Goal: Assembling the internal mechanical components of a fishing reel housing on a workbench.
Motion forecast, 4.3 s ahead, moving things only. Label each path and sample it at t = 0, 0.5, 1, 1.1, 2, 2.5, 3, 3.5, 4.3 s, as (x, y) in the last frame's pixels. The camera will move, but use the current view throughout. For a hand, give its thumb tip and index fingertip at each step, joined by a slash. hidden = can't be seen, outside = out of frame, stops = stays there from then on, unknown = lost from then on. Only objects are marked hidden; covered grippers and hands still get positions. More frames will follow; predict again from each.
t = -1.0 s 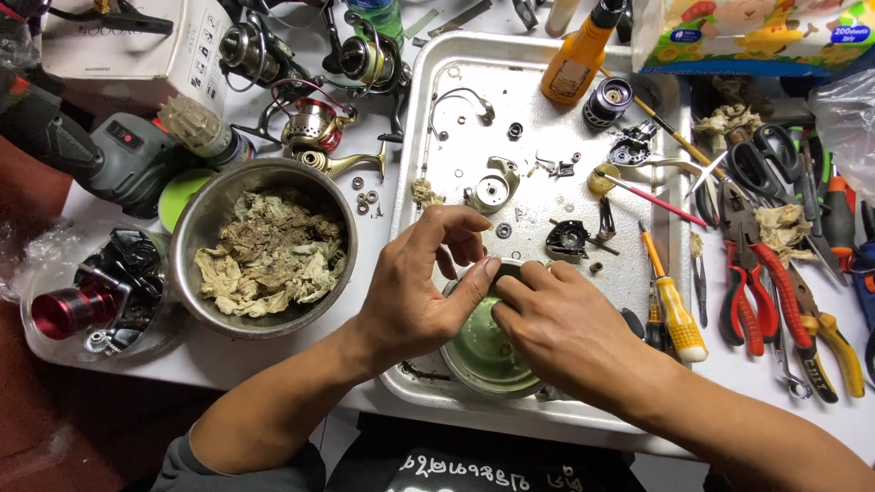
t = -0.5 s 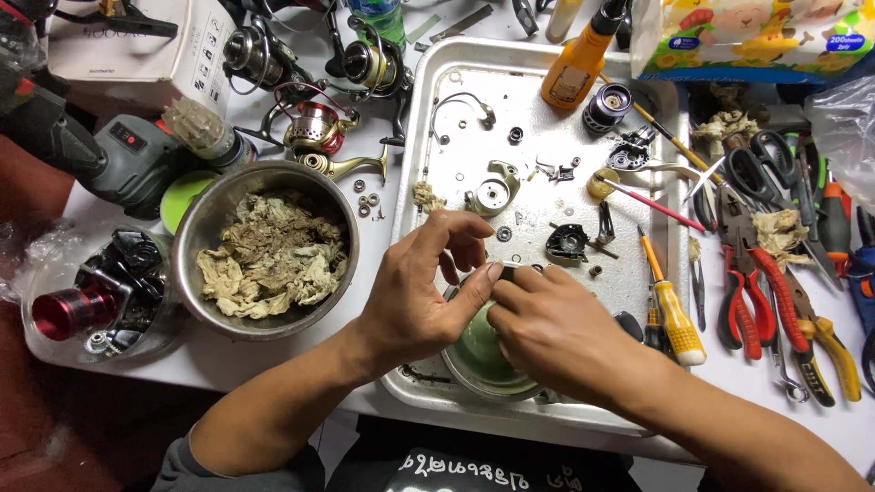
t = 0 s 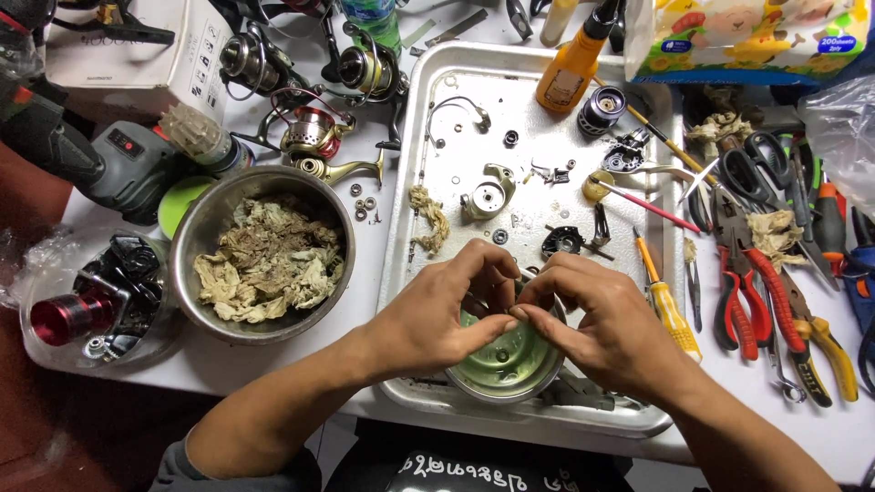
small metal ball bearing: (515, 313) (498, 295) (492, 291) (495, 296) (498, 300) (498, 296) stops
left hand: (515, 326)/(516, 278) (504, 305)/(500, 248) (488, 301)/(488, 242) (489, 305)/(491, 246) (495, 311)/(494, 243) (492, 303)/(493, 241) stops
right hand: (520, 312)/(525, 307) (549, 341)/(526, 281) (559, 349)/(541, 277) (554, 350)/(535, 276) (559, 344)/(524, 276) (566, 343)/(537, 263) (605, 326)/(550, 280) (592, 334)/(548, 271) (607, 359)/(551, 275)

